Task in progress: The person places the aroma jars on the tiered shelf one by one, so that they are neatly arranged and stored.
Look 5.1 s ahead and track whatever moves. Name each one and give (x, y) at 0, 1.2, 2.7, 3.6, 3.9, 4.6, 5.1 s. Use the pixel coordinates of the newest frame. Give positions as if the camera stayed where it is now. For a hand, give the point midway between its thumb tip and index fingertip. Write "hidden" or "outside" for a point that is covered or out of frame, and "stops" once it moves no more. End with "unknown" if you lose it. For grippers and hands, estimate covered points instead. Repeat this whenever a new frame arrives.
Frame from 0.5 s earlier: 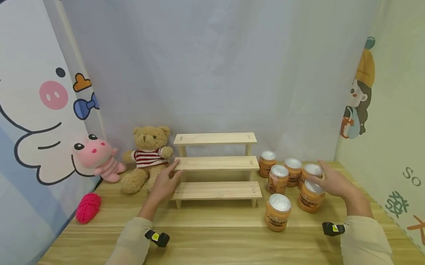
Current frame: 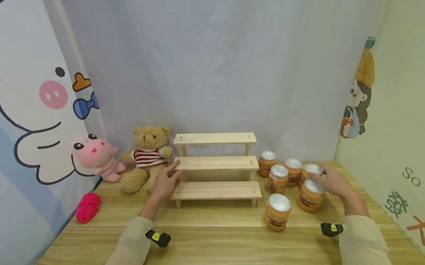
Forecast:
orange aroma jar with silver lid: (311, 197) (313, 182) (211, 130) (197, 126) stops
right hand: (303, 168) (305, 176) (206, 126) (196, 121) (210, 120) (265, 174) (269, 200)

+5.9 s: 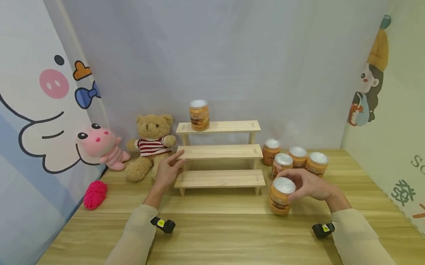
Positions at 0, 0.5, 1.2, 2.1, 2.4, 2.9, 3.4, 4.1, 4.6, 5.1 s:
orange aroma jar with silver lid: (282, 196) (278, 181) (252, 143) (234, 119) (232, 116) (229, 114) stops
right hand: (274, 185) (271, 171) (248, 134) (227, 111) (227, 109) (227, 105) (227, 106) (275, 116) (308, 138) (306, 158)

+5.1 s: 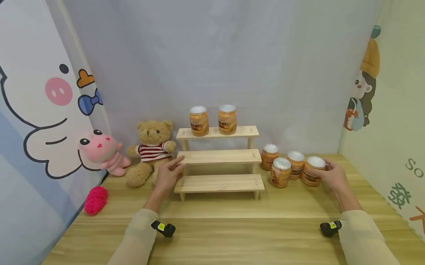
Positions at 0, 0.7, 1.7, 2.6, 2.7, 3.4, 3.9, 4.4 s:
orange aroma jar with silver lid: (313, 171) (319, 168) (265, 156) (222, 150) (218, 149) (205, 146) stops
right hand: (304, 162) (309, 156) (259, 148) (216, 141) (212, 141) (202, 138) (210, 137) (246, 146)

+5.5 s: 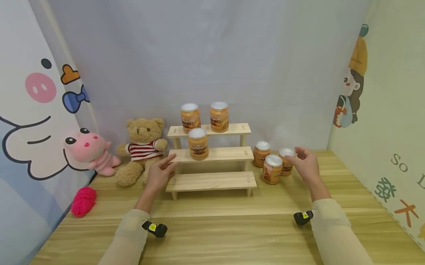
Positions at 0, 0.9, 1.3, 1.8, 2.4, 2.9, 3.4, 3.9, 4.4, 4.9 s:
orange aroma jar with silver lid: (286, 162) (287, 162) (290, 162) (293, 152) (273, 148) (244, 148) (234, 143) stops
right hand: (283, 149) (278, 152) (284, 151) (287, 142) (267, 141) (239, 139) (231, 134) (230, 132) (242, 139) (261, 143)

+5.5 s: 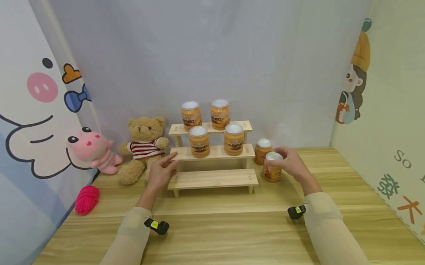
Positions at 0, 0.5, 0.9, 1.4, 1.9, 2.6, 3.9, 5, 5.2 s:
orange aroma jar with silver lid: (272, 167) (272, 167) (272, 162) (272, 155) (243, 167) (219, 170) (204, 169) (197, 170) (197, 170)
right hand: (265, 154) (263, 158) (264, 152) (262, 146) (236, 159) (211, 162) (197, 162) (211, 159) (223, 154)

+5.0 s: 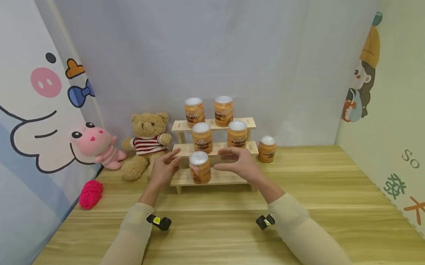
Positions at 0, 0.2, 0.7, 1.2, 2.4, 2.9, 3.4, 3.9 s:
orange aroma jar with silver lid: (267, 149) (267, 149) (267, 149) (267, 149) (269, 152) (271, 150) (263, 151) (237, 164)
right hand: (214, 157) (226, 151) (256, 137) (266, 140) (261, 142) (265, 140) (254, 144) (229, 155)

